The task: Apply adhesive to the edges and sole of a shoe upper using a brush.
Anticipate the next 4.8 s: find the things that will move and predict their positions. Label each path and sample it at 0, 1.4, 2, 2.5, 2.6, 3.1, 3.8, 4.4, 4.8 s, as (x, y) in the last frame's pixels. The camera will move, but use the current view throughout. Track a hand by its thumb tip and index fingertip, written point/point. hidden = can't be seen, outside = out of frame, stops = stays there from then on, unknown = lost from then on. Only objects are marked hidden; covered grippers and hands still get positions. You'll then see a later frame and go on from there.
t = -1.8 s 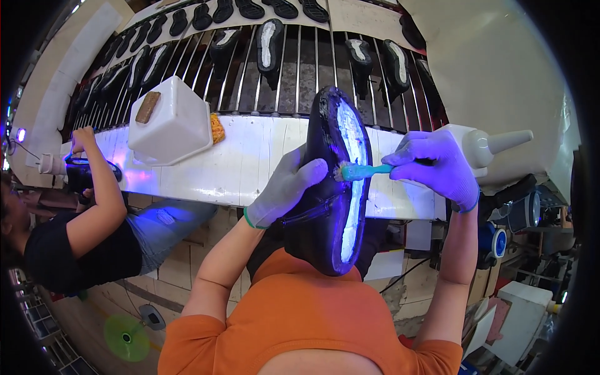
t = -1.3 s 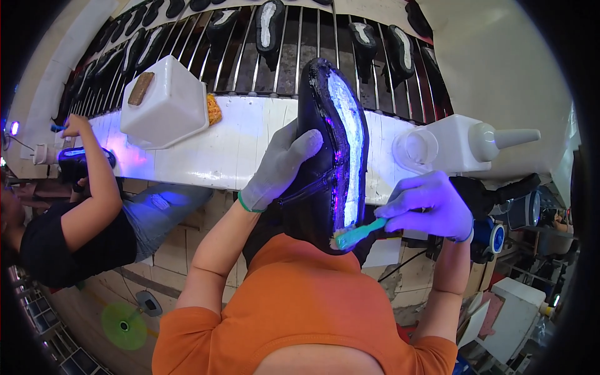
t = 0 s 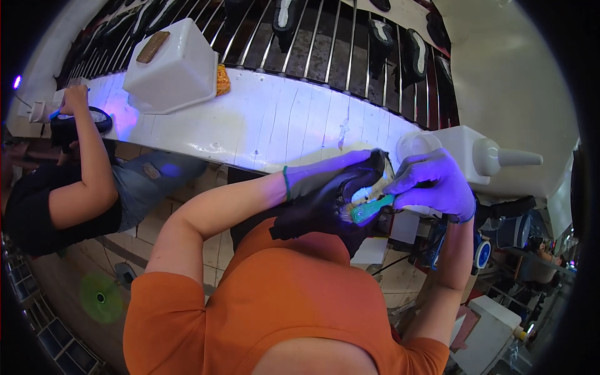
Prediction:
green toothbrush: (373, 207) (389, 94) (383, 146) (380, 147) (380, 147) (377, 147) (385, 125) (413, 66) (417, 62)
black ankle boot upper: (336, 197) (321, 158) (296, 129) (300, 125) (307, 125) (305, 101) (314, 20) stops
black ankle boot upper: (414, 56) (414, 56) (414, 56) (414, 56) (414, 56) (414, 56) (414, 56) (414, 56) (407, 47)
left hand: (367, 152)/(377, 170) (333, 126)/(351, 142) (264, 187)/(286, 119) (277, 167)/(302, 134) (279, 166)/(317, 134) (280, 138)/(317, 107) (294, 76)/(282, 64) (300, 112)/(300, 102) (305, 111)/(307, 102)
right hand: (395, 209)/(388, 188) (394, 116)/(388, 107) (383, 158)/(372, 150) (379, 157)/(369, 149) (380, 157)/(370, 149) (377, 156)/(366, 150) (378, 132)/(366, 125) (392, 65)/(416, 74) (400, 61)/(419, 71)

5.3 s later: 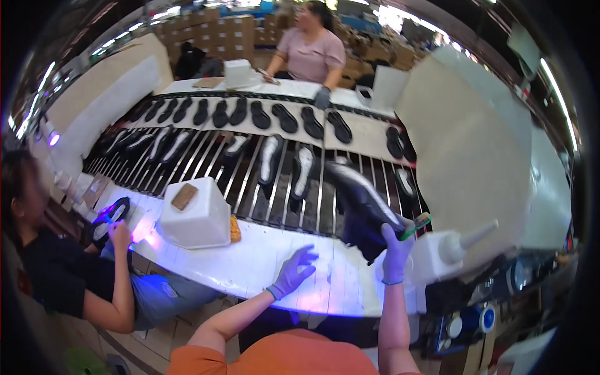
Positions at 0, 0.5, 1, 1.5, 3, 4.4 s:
green toothbrush: (414, 227) (404, 272) (395, 270) (370, 275) (346, 285) (329, 319)
black ankle boot upper: (364, 208) (284, 272) (291, 291) (313, 294) (320, 296) (316, 298)
left hand: (313, 266)/(312, 248) (299, 282)/(290, 264) (303, 305)/(295, 283) (320, 299)/(312, 278) (334, 302)/(316, 285) (332, 317)/(335, 278)
right hand: (384, 227)/(395, 217) (406, 282)/(408, 276) (399, 280)/(401, 282) (373, 286)/(365, 284) (355, 299)/(353, 292) (345, 322)/(345, 310)

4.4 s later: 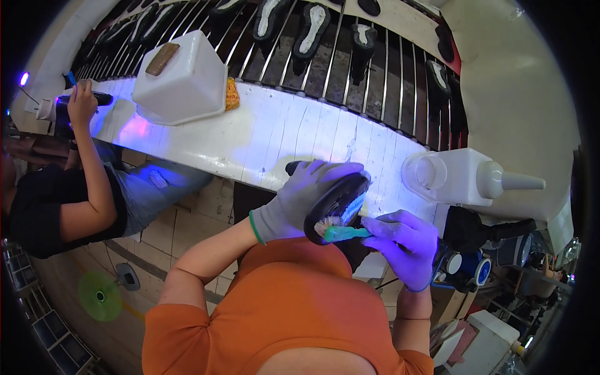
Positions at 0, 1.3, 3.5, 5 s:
green toothbrush: (345, 232) (425, 182) (387, 140) (374, 220)
black ankle boot upper: (336, 202) (296, 129) (351, 182) (342, 175)
left hand: (347, 227)/(362, 173) (287, 159)/(295, 135) (360, 185)/(353, 143) (346, 142)/(351, 134)
right hand: (365, 241)/(369, 225) (427, 198)/(431, 197) (416, 162)/(412, 140) (403, 223)/(398, 206)

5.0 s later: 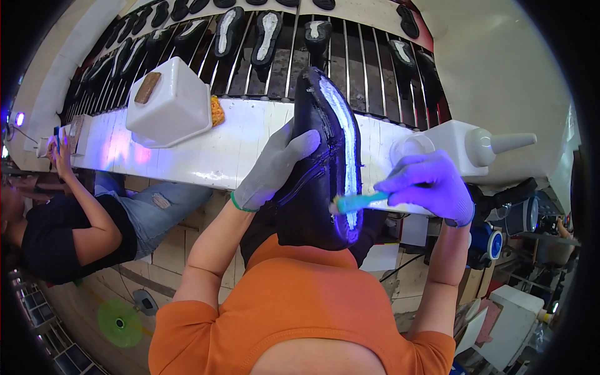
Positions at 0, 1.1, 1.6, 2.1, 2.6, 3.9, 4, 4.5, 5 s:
green toothbrush: (361, 201) (364, 188) (373, 203) (395, 127) (382, 172) (369, 172) (367, 168) (365, 133) (410, 137)
black ankle boot upper: (323, 164) (326, 212) (323, 213) (330, 168) (316, 162) (324, 168) (324, 167) (330, 160) (319, 164)
left hand: (318, 131)/(327, 125) (372, 216)/(362, 220) (351, 217)/(359, 227) (313, 141)/(334, 124) (308, 122)/(330, 120) (308, 116)/(328, 127) (308, 117)/(327, 127) (319, 121)/(326, 121) (300, 122)/(321, 129)
right hand: (390, 200)/(381, 183) (387, 190)/(376, 171) (395, 189)/(382, 179) (413, 140)/(402, 129) (409, 179)/(400, 157) (399, 183)/(393, 164) (394, 176)/(389, 163) (392, 148)/(388, 136) (425, 160)/(421, 148)

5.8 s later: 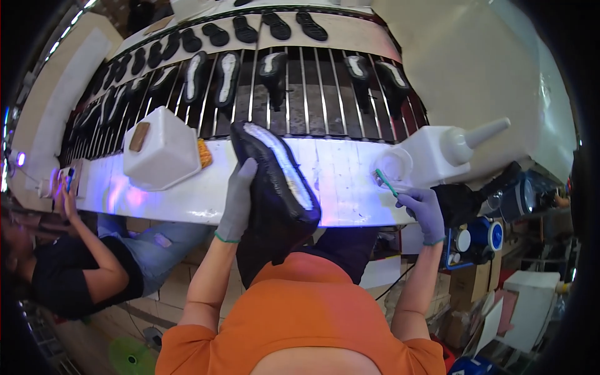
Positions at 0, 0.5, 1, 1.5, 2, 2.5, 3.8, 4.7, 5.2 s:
green toothbrush: (387, 184) (336, 214) (334, 192) (344, 214) (339, 214) (340, 213) (364, 174) (358, 178) (359, 177)
black ankle boot upper: (277, 187) (278, 182) (292, 186) (296, 204) (300, 230) (307, 235) (272, 180) (270, 167) (300, 75)
left hand: (250, 161)/(264, 155) (261, 160)/(268, 145) (280, 154)/(291, 149) (293, 160)/(310, 169) (318, 187)/(337, 197) (342, 223)/(343, 228) (264, 159)/(252, 150) (273, 206)/(263, 166) (295, 118)/(269, 103)
right hand: (401, 198)/(401, 202) (365, 221)/(360, 209) (362, 197)/(358, 185) (367, 213)/(358, 199) (361, 211)/(351, 198) (360, 208)/(347, 195) (365, 182)/(354, 185) (362, 187)/(347, 189) (364, 186)/(347, 187)

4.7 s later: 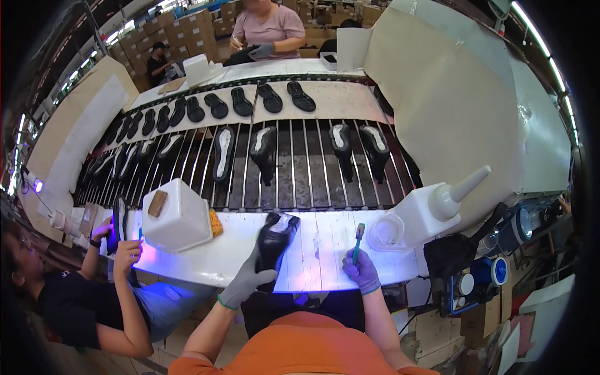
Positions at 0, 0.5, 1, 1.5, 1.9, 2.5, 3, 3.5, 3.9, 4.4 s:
green toothbrush: (357, 245) (358, 244) (354, 245) (347, 244) (363, 174) (370, 144) (402, 218) (394, 237) (390, 240) (392, 227)
black ankle boot upper: (276, 242) (302, 155) (302, 155) (304, 153) (286, 143) stops
black ankle boot upper: (375, 148) (375, 148) (375, 148) (375, 148) (375, 148) (368, 145) (350, 213) (268, 265) (275, 269) (293, 267)
left hand: (278, 274)/(270, 238) (300, 191)/(276, 176) (283, 230)/(276, 215) (316, 179)/(284, 160) (298, 155)/(288, 160) (273, 256)/(267, 239) (301, 244)/(303, 228) (288, 273)/(278, 256) (294, 284)/(281, 261) (318, 283)/(303, 252)
right hand: (361, 253)/(348, 256) (363, 252)/(348, 254) (358, 253)/(344, 253) (348, 255)/(338, 251) (346, 184)/(350, 182) (364, 160)/(373, 144) (368, 238)/(376, 204) (402, 249)/(405, 245) (397, 249)/(401, 246) (395, 235)/(385, 232)

